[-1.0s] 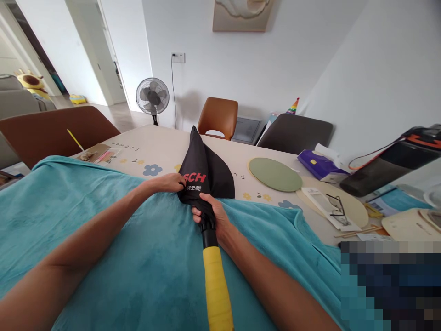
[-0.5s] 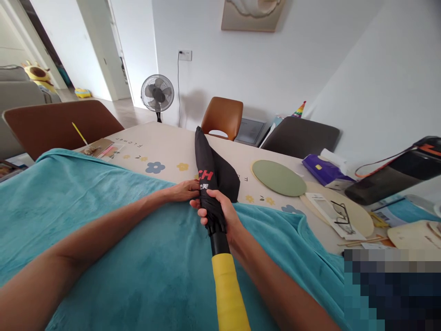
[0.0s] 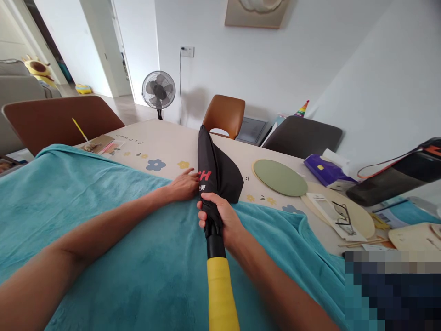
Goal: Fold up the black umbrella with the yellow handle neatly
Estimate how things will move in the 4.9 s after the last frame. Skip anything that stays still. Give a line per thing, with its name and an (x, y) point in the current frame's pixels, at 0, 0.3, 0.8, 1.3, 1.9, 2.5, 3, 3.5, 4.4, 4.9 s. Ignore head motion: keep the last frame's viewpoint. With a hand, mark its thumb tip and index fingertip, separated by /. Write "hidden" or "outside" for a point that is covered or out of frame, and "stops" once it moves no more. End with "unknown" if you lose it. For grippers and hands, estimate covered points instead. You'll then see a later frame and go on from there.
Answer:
black umbrella with yellow handle: (212, 219) (205, 220) (206, 218) (208, 219) (208, 217) (209, 216) (210, 217) (212, 217) (222, 213) (212, 217)
left hand: (197, 188)/(200, 190) (194, 171)/(201, 172) (235, 182)/(240, 187) (229, 167)/(234, 173) (205, 148)/(212, 146) (181, 181)/(183, 184) (187, 183)/(188, 185) (180, 175)/(183, 169) (206, 185)/(205, 187) (200, 164)/(199, 166)
right hand: (201, 195)/(202, 202) (197, 199)/(198, 204) (199, 198)/(199, 202) (199, 197)/(200, 202) (200, 197)/(200, 203) (203, 191)/(201, 204) (210, 188)/(200, 203) (205, 189)/(200, 202) (209, 185)/(205, 192) unknown

